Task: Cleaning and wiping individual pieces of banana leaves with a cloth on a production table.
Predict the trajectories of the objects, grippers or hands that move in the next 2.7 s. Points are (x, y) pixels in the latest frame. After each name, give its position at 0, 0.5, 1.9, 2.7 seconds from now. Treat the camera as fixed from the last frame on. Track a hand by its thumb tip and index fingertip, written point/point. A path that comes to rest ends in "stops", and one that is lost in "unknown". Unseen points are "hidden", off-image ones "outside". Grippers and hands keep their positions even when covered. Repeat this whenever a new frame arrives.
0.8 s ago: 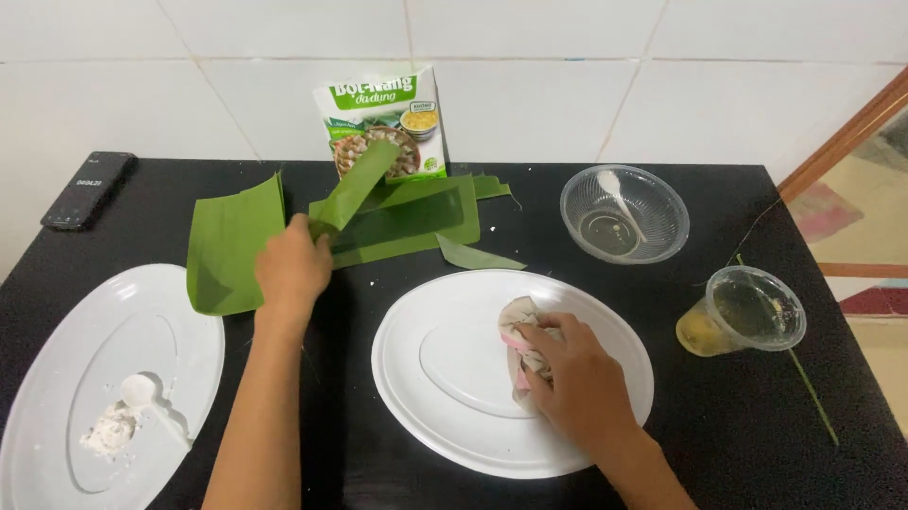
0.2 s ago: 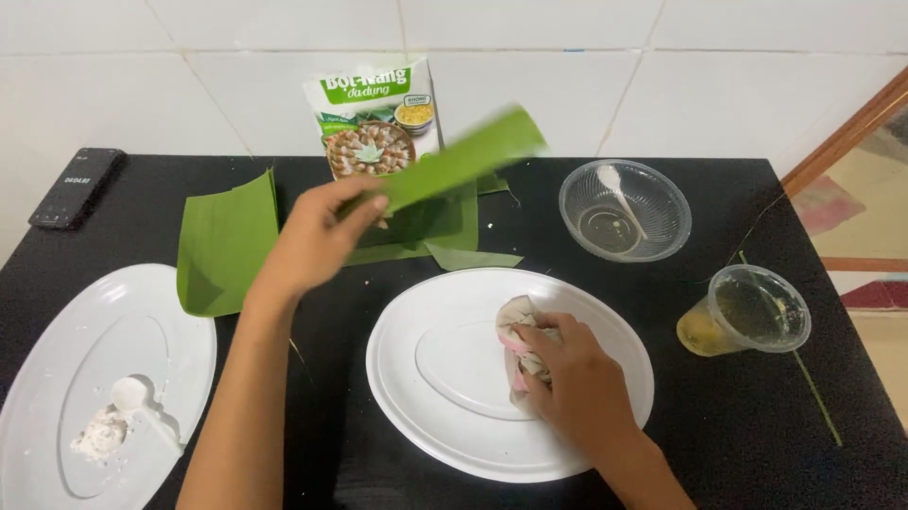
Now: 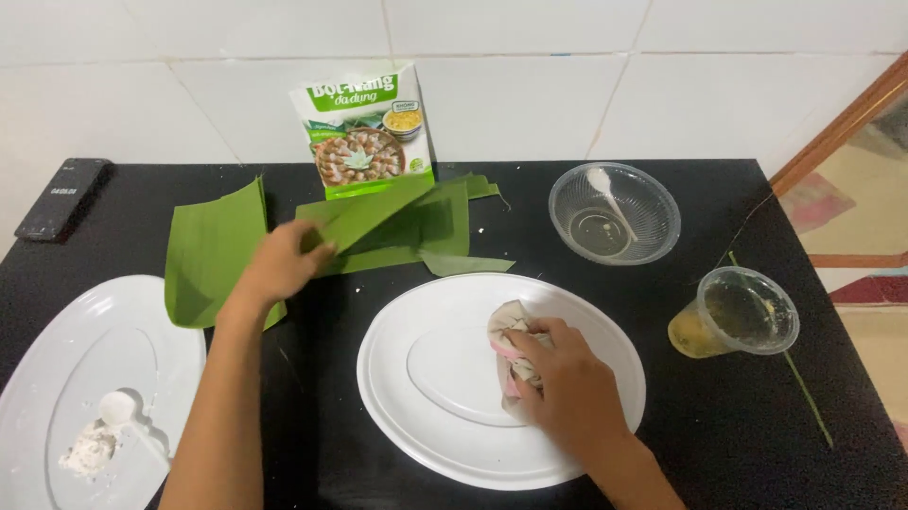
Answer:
long green banana leaf strip: (366, 214) (364, 210) (350, 234) (350, 234)
small pale banana leaf piece: (463, 264) (463, 264) (480, 316) (458, 355)
crumpled beige and pink cloth: (515, 351) (512, 353) (544, 352) (536, 343)
left hand: (334, 240)/(324, 246) (360, 233)/(347, 206) (458, 376)/(466, 349) (414, 351)/(419, 345)
right hand: (523, 384)/(511, 336) (521, 382)/(510, 335) (541, 373)/(543, 325) (535, 357)/(526, 325)

